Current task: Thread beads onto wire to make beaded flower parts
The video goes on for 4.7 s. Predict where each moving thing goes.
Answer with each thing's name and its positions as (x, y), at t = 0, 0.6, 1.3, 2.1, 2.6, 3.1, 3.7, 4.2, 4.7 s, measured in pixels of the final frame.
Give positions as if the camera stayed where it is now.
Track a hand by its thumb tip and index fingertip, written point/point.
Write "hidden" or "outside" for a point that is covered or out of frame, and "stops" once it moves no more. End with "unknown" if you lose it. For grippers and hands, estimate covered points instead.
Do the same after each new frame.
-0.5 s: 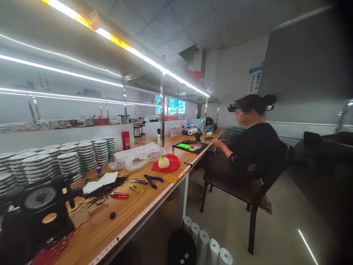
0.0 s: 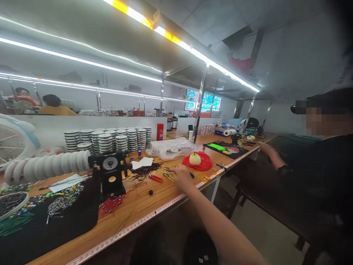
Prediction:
small blue-handled snips: (160, 184) (136, 210) outside outside (149, 208) (172, 174) stops
thin wire strand: hidden outside outside hidden hidden (113, 233) (141, 196) (131, 213) hidden
right hand: (170, 176)/(170, 177) (136, 210)/(134, 221) outside outside (171, 172)/(171, 174) outside/(118, 243) (155, 188)/(156, 191) (135, 228)/(140, 212) (114, 255)/(119, 263)

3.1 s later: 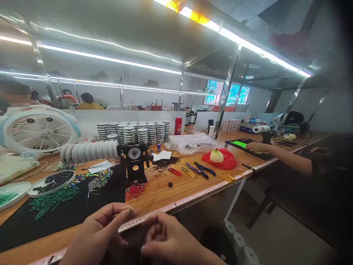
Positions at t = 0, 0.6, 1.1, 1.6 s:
thin wire strand: (140, 214) (162, 185) (155, 199) hidden
left hand: (131, 210)/(131, 217) (146, 196)/(151, 197) (151, 231)/(154, 238) unknown
right hand: (143, 248)/(144, 224) (175, 180)/(176, 183) (160, 215)/(163, 200) (143, 234)/(146, 242)

